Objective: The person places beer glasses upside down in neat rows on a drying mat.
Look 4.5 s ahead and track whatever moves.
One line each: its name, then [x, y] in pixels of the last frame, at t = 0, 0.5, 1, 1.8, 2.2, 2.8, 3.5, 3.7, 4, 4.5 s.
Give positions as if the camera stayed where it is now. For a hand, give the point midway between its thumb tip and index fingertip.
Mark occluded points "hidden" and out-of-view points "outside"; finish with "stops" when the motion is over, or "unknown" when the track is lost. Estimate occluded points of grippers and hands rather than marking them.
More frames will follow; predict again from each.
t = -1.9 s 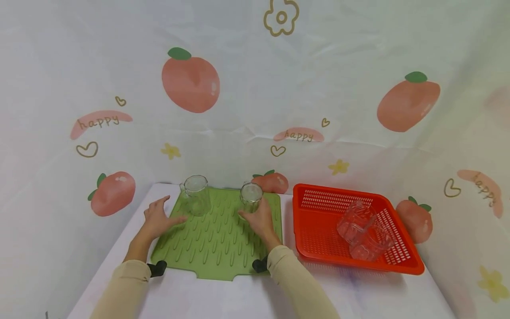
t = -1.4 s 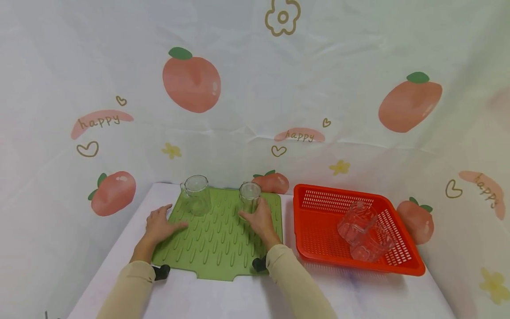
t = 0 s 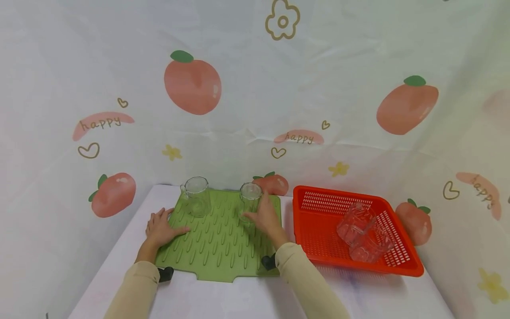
right hand: [250, 200] [250, 196] [258, 190] [284, 191] [307, 191] [329, 195] [344, 205] [348, 207] [351, 212] [351, 212]

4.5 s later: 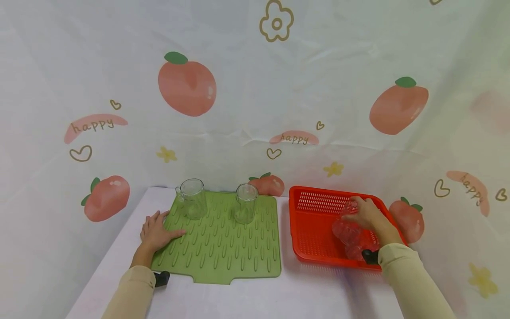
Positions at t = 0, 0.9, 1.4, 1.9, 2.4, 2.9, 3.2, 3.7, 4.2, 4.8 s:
clear beer glass with handle: [349, 221] [339, 200] [327, 196] [311, 194] [292, 198] [272, 205] [260, 209] [243, 216] [227, 219] [213, 225]
right hand: [346, 211] [340, 194] [334, 186] [323, 185] [305, 192] [287, 201] [275, 206] [259, 213] [242, 216] [227, 223]

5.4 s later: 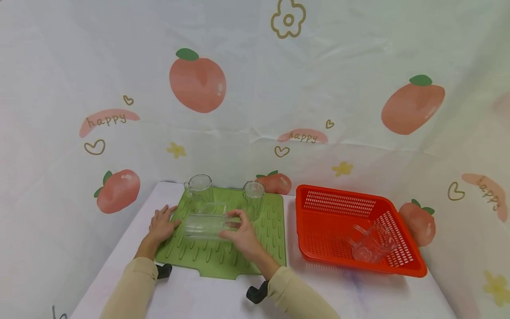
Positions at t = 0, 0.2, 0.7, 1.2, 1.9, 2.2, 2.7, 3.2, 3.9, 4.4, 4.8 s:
clear beer glass with handle: [210, 227] [206, 227] [200, 227] [197, 228] stops
left hand: [173, 214] [172, 214] [168, 205] [176, 205] [185, 218] [185, 219] [190, 220] [194, 220] [175, 207] [171, 212] [171, 216]
right hand: [220, 225] [218, 226] [212, 225] [209, 226] [209, 225] [206, 226] [200, 233] [199, 236] [195, 234] [188, 230] [190, 231]

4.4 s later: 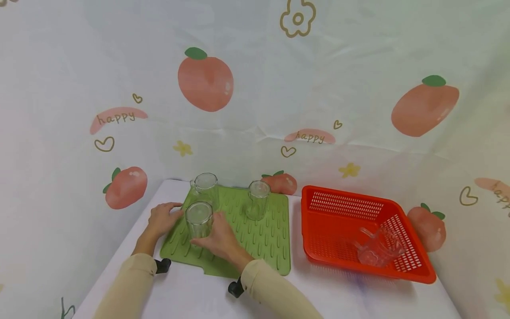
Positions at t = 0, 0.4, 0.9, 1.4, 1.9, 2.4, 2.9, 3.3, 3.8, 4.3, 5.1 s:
right hand: [194, 228] [195, 229] [191, 230] [191, 230] [193, 227] [202, 223] [213, 218] [228, 214] [251, 208] [277, 199] [331, 209]

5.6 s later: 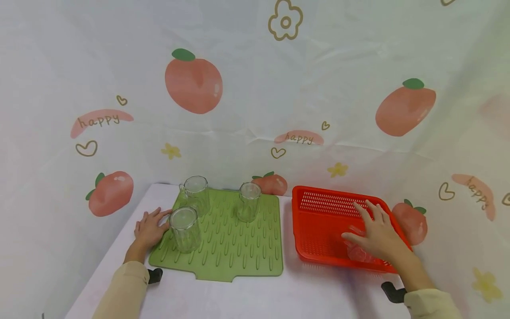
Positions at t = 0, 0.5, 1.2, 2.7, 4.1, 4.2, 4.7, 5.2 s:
clear beer glass with handle: [364, 247] [364, 247] [368, 243] [347, 216] [296, 217] [291, 218] [275, 223] [262, 227]
right hand: [349, 221] [359, 233] [363, 237] [352, 213] [309, 213] [305, 214] [289, 220] [275, 225]

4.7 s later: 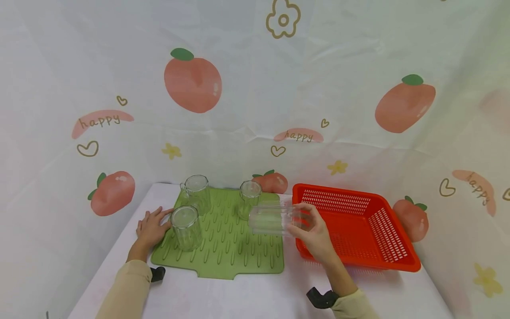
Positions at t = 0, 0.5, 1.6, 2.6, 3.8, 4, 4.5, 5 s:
clear beer glass with handle: [274, 220] [261, 224] [245, 230] [245, 229] [245, 229] [244, 229] [241, 230] [238, 231]
left hand: [166, 218] [166, 218] [165, 188] [230, 215] [233, 225] stops
right hand: [290, 217] [276, 223] [257, 228] [258, 225] [259, 223] [257, 226] [244, 234] [239, 238]

